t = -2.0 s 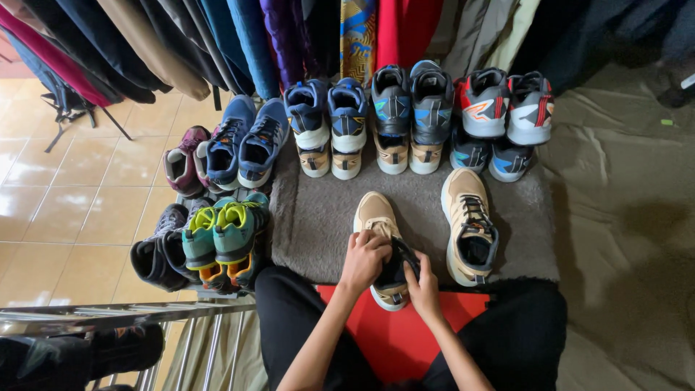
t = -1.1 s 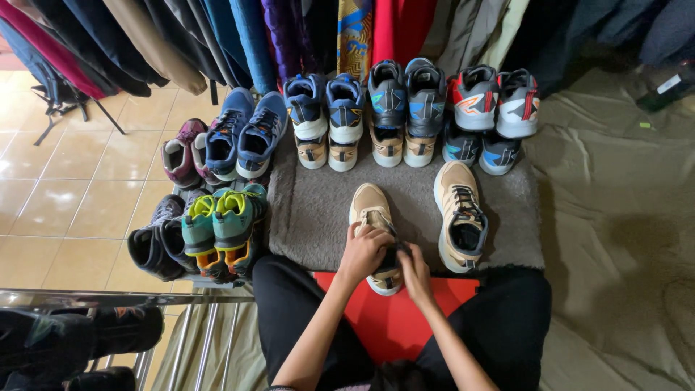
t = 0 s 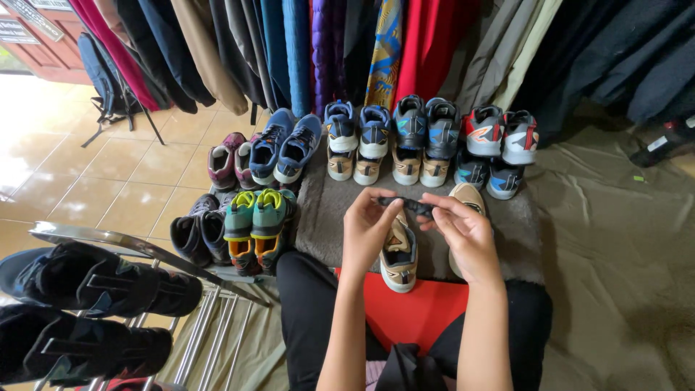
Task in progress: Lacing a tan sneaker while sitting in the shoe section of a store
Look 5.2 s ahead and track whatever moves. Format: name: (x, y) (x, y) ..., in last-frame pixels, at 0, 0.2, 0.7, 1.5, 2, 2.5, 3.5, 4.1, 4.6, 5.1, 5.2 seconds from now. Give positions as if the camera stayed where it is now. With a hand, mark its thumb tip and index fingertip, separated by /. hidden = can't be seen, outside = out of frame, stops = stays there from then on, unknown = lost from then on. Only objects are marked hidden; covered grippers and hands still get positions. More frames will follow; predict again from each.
black shoelace: (407, 204) (410, 203) (429, 211) (425, 213) (419, 212) (403, 200) (407, 207) (380, 201) (355, 194) (406, 213) (407, 217)
left hand: (402, 204)/(395, 195) (401, 200)/(394, 196) (426, 214)/(417, 197) (433, 223)/(426, 200) (421, 221)/(421, 203) (392, 211)/(392, 201) (402, 219)/(401, 203) (355, 203)/(355, 193) (341, 201)/(339, 191) (406, 218)/(406, 208) (405, 221)/(406, 211)
right hand: (434, 209)/(426, 196) (436, 210)/(435, 187) (443, 209)/(455, 196) (437, 214)/(440, 202) (453, 209)/(451, 208) (512, 205)/(514, 204) (409, 216)/(408, 214) (436, 220)/(429, 231) (446, 227)/(441, 223) (416, 219)/(411, 221) (430, 216)/(423, 216)

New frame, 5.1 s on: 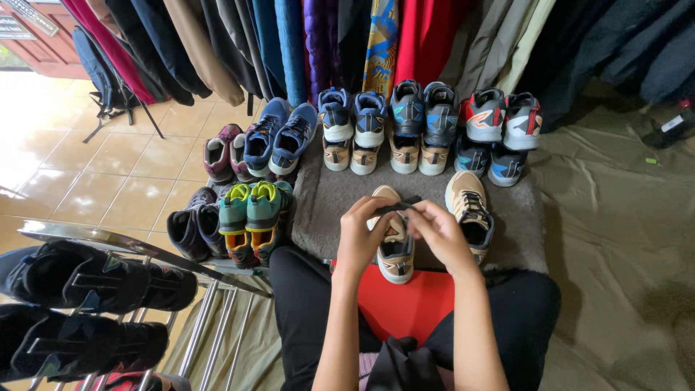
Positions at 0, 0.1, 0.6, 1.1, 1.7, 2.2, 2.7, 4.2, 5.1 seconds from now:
black shoelace: (396, 206) (397, 211) (391, 204) (389, 198) (419, 218) (416, 220) (405, 208) (401, 213) (389, 203)
left hand: (395, 212)/(395, 202) (394, 216)/(395, 205) (364, 204)/(364, 192) (335, 202)/(334, 191) (377, 208)/(376, 198) (396, 222)/(404, 231) (309, 212)/(319, 221) (335, 214)/(341, 217) (333, 221)/(339, 227)
right hand: (408, 212)/(403, 215) (423, 209)/(416, 209) (445, 202)/(440, 200) (474, 197)/(470, 198) (431, 214)/(423, 219) (429, 218)/(425, 225) (508, 204)/(498, 208) (467, 206)/(472, 193) (438, 190)/(436, 183)

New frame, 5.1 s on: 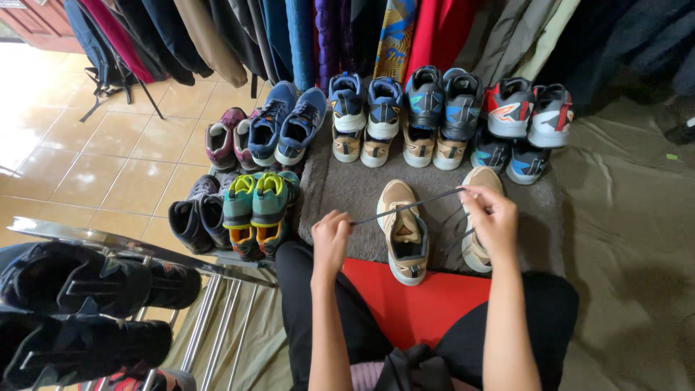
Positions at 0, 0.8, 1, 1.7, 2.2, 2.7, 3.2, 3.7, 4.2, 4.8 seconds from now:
black shoelace: (407, 206) (370, 181) (387, 178) (406, 181) (426, 176) (402, 163) (387, 178) (384, 180) (382, 178) (387, 175)
left hand: (345, 224)/(352, 230) (307, 202)/(318, 199) (337, 229)/(339, 218) (366, 207)/(367, 210) (416, 170)/(417, 176) (349, 125)/(346, 126) (390, 201)/(385, 203) (391, 212)/(385, 209) (391, 215)/(386, 212) (397, 231)/(393, 210)
right hand: (461, 195)/(460, 187) (414, 189)/(424, 187) (412, 223)/(423, 216) (456, 219)/(456, 215) (430, 185)/(429, 193) (470, 189)/(465, 194) (433, 194)/(430, 194) (407, 212)/(412, 208) (405, 211)/(406, 206) (412, 230)/(413, 206)

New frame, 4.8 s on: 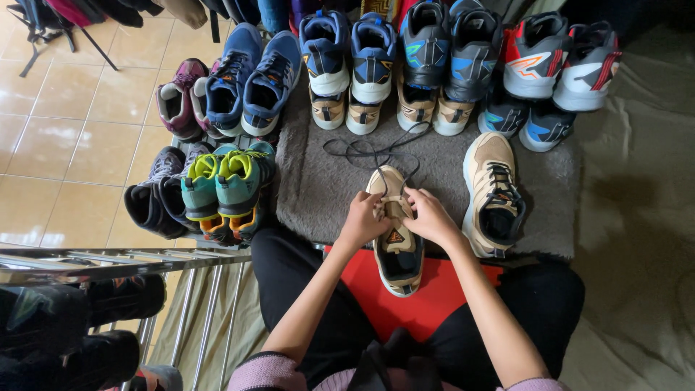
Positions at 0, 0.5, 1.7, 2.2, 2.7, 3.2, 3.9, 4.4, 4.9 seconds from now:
left hand: (386, 221)/(382, 194) (385, 221)/(382, 204) (383, 199)/(386, 196) (391, 198)/(393, 195) (397, 200)/(397, 199) (399, 205)/(397, 200) (399, 205)/(395, 204) (402, 219)/(401, 211) (396, 216)/(400, 210)
right hand: (404, 221)/(406, 190) (408, 218)/(401, 197) (403, 204)/(404, 197) (404, 207)/(407, 210) (402, 206)/(407, 208) (406, 212)/(407, 210) (413, 218)/(416, 219) stops

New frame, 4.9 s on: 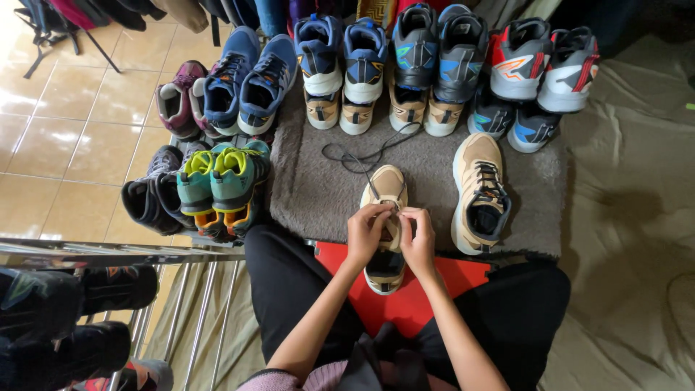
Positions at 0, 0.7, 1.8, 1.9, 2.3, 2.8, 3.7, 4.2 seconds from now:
tan sneaker: (384, 230) (384, 230) (371, 249) (370, 251) (354, 246) (316, 210) (339, 214) (293, 202)
black shoelace: (366, 161) (365, 162) (358, 168) (360, 171) (390, 215) (386, 214) (403, 202) (413, 216)
left hand: (389, 212)/(392, 206) (388, 215)/(384, 210) (356, 213)/(385, 237) (364, 212)/(371, 228) (350, 214)/(349, 228) (294, 197)/(294, 205) (320, 202)/(314, 206) (268, 189)/(275, 196)
right hand: (402, 214)/(403, 216) (393, 212)/(394, 210) (412, 202)/(411, 202) (419, 205)/(418, 204) (476, 200)/(479, 197) (463, 241)/(447, 233) (488, 203)/(476, 216) (523, 229)/(515, 246)

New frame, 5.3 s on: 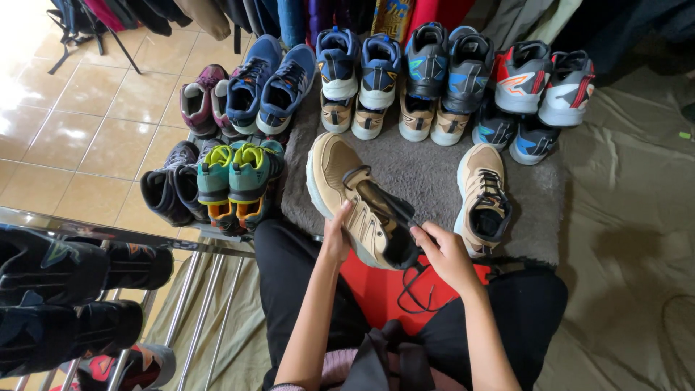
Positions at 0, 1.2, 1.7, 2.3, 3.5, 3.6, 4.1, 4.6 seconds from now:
tan sneaker: (358, 202) (360, 192) (375, 170) (303, 209) (391, 191) (402, 194) (407, 198) (409, 201)
black shoelace: (404, 223) (407, 279) (410, 275) (410, 209) (415, 280) (452, 200) stops
left hand: (350, 195)/(345, 188) (368, 204)/(356, 185) (386, 187)/(368, 161) (290, 194)/(298, 193) (405, 198)/(384, 182) (420, 202)/(396, 181) (424, 208)/(391, 178) (430, 211)/(394, 173)
right hand: (416, 231)/(419, 246) (396, 198)/(392, 194) (414, 167)/(406, 185) (503, 188)/(495, 200) (489, 187)/(469, 190) (477, 187)/(464, 187) (446, 199)/(465, 182) (432, 202)/(456, 188)

